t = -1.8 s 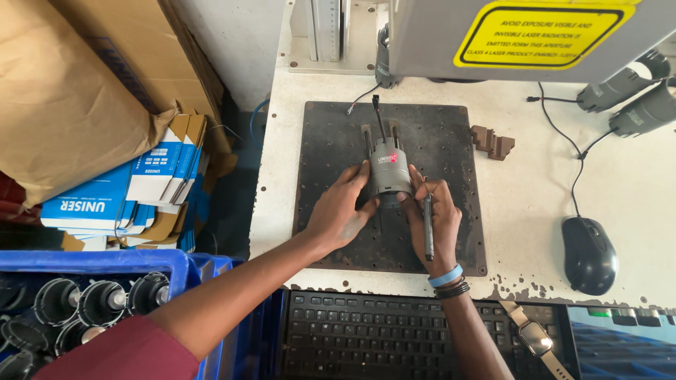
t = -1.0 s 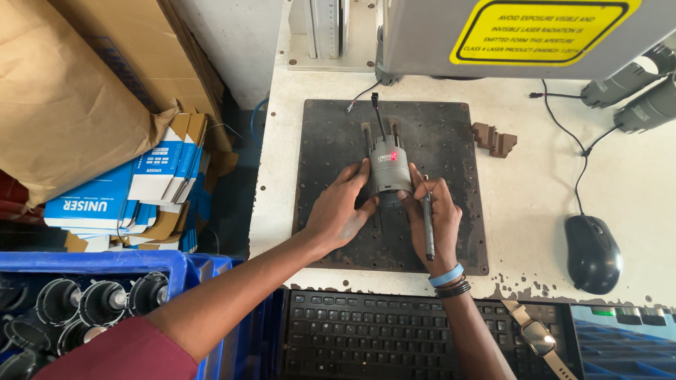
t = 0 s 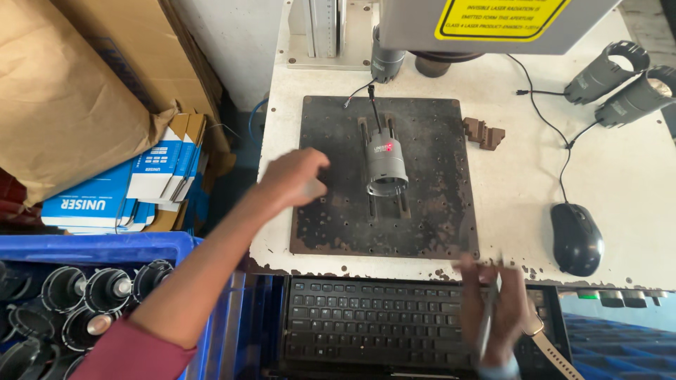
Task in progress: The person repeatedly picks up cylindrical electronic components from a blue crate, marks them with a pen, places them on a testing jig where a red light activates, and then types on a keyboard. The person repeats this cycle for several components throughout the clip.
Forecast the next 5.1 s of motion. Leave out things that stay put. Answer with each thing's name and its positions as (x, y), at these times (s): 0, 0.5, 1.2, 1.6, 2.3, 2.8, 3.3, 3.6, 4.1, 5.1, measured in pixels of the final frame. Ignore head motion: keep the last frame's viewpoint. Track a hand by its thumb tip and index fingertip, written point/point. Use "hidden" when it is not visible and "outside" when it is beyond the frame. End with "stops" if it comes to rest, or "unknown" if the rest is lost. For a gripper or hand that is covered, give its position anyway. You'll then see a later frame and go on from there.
grey cylindrical lamp housing with wire: (386, 164) (386, 164) (386, 164) (386, 164) (386, 164) (386, 164) (386, 164) (386, 164) (386, 164) (429, 237)
black and grey marker pen: (489, 311) outside outside outside (479, 364) (481, 360) (485, 363) (488, 361) (461, 327) (455, 336)
left hand: (324, 191)/(325, 166) (318, 194)/(301, 193) (322, 198)/(308, 192) (321, 201)/(308, 196) (300, 192)/(318, 199) (296, 196)/(318, 196) (304, 202)/(322, 194) (321, 208)/(330, 192) (326, 181)/(341, 176) (405, 286)/(416, 166)
right hand: (466, 268)/(476, 274) (445, 367)/(464, 358) (449, 354)/(464, 358) (451, 353)/(464, 357) (454, 350)/(465, 355) (455, 350)/(466, 356) (457, 350)/(469, 357) (460, 349)/(471, 357) (431, 282)/(461, 267) (400, 263)/(452, 291)

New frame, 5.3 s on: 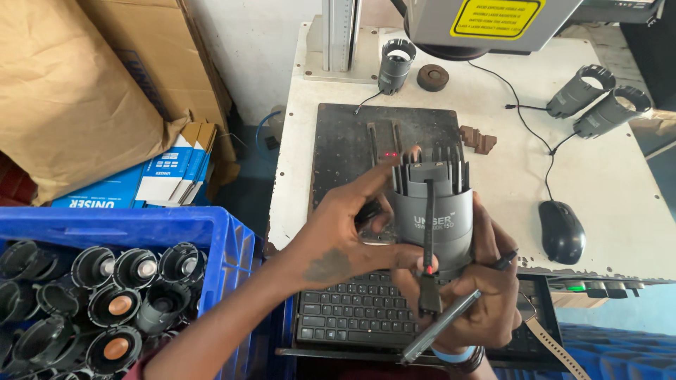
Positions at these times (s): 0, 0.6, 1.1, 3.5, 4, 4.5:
grey cylindrical lamp housing with wire: (433, 216) (414, 218) (401, 204) outside hidden hidden
grey cylindrical lamp housing with wire: (610, 112) (610, 112) (610, 112) (610, 112) (610, 112) (629, 123)
black and grey marker pen: (457, 309) (420, 305) (412, 284) hidden hidden (674, 148)
left hand: (424, 265)/(416, 149) (393, 207)/(404, 145) (410, 237)/(392, 136) outside unknown
right hand: (401, 249)/(453, 264) (370, 244)/(429, 267) (368, 230)/(415, 247) unknown

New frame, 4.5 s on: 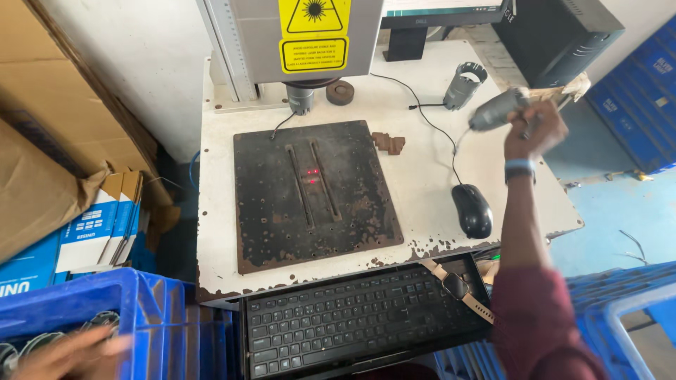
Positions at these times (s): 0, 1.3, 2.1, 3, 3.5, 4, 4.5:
grey cylindrical lamp housing with wire: (497, 110) (270, 333) (264, 337) (265, 339) (261, 341) stops
black and grey marker pen: (531, 125) (405, 323) (413, 332) (406, 336) (404, 338) stops
right hand: (521, 109)/(525, 111) (385, 327)/(368, 317) (387, 329)/(374, 323) (385, 335)/(368, 325) (384, 332)/(370, 326) (383, 337)/(370, 331) (381, 336)/(367, 333)

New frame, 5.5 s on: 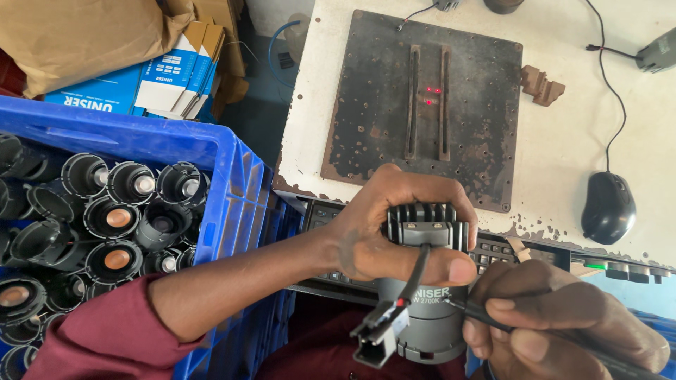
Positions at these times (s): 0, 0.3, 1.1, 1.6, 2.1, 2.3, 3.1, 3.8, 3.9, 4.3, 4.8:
grey cylindrical lamp housing with wire: (426, 288) (426, 287) (443, 225) (443, 105) (433, 95) stops
black and grey marker pen: (556, 342) (553, 343) (513, 282) (464, 143) (463, 136) (459, 142) stops
left hand: (460, 272)/(457, 252) (458, 271)/(457, 252) (454, 189)/(462, 160) (428, 147)/(430, 103) (412, 128)/(407, 86) stops
right hand: (512, 324)/(501, 314) (518, 324)/(501, 314) (445, 289)/(489, 254) (428, 120)/(461, 117) (427, 124)/(457, 112) (438, 126)/(459, 118) (433, 124)/(455, 118) stops

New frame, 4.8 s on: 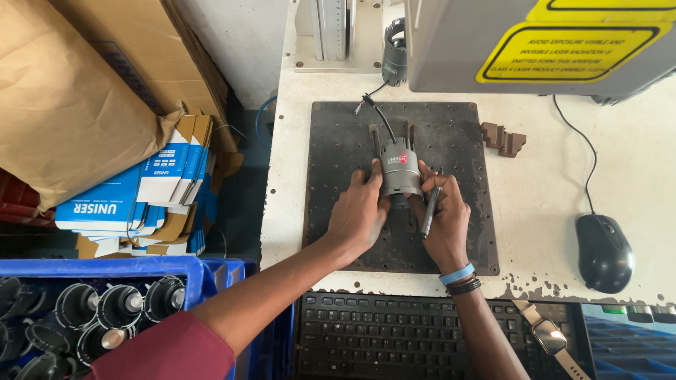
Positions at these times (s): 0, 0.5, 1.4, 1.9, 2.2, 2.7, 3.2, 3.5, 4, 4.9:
black and grey marker pen: (431, 205) (432, 205) outside outside outside outside outside outside outside outside
left hand: (384, 202)/(373, 159) (384, 204)/(372, 159) (328, 202)/(313, 185) (332, 209)/(321, 202) (331, 210)/(324, 204) (315, 203)/(322, 208) (313, 197)/(329, 206) (315, 197)/(328, 207) (322, 199)/(327, 209) (343, 194)/(318, 202)
right hand: (408, 194)/(425, 187) (408, 194)/(425, 188) (467, 365)/(481, 359) (465, 360)/(472, 356) (466, 359)/(472, 359) (465, 361)/(471, 361) (466, 358)/(472, 359) (466, 360)/(472, 359) (468, 357)/(472, 357) (471, 355)/(475, 357)

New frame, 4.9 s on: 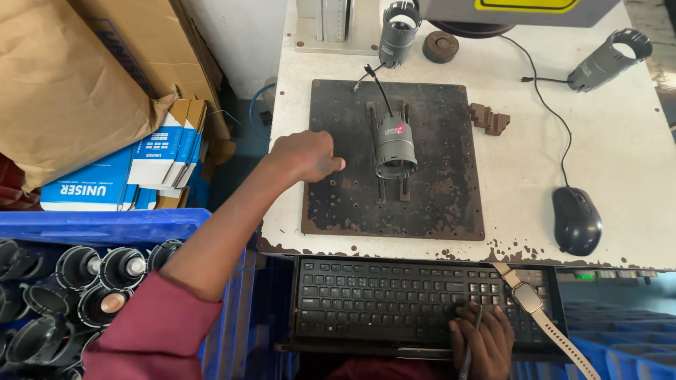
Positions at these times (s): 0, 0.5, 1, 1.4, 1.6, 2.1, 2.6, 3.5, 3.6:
grey cylindrical lamp housing with wire: (395, 147) (395, 147) (407, 150) (453, 234) (453, 262) (444, 281) (437, 267) (386, 202) (386, 199)
black and grey marker pen: (471, 344) (465, 222) (426, 191) (490, 313) (491, 343) (478, 363) (463, 355) (424, 251) (426, 247)
left hand: (341, 167)/(316, 175) (345, 142)/(329, 148) (391, 131)/(376, 105) (442, 258)/(446, 123) (446, 300)/(427, 135) (434, 310)/(410, 150) (458, 300)/(422, 161) (379, 161)/(375, 176) (377, 159)/(373, 176)
right hand: (456, 322)/(459, 324) (422, 202)/(451, 188) (383, 171)/(426, 167) (408, 256)/(493, 274) (400, 279)/(493, 303) (392, 283)/(479, 319) (402, 276)/(457, 308) (363, 238)/(416, 231) (362, 236)/(415, 227)

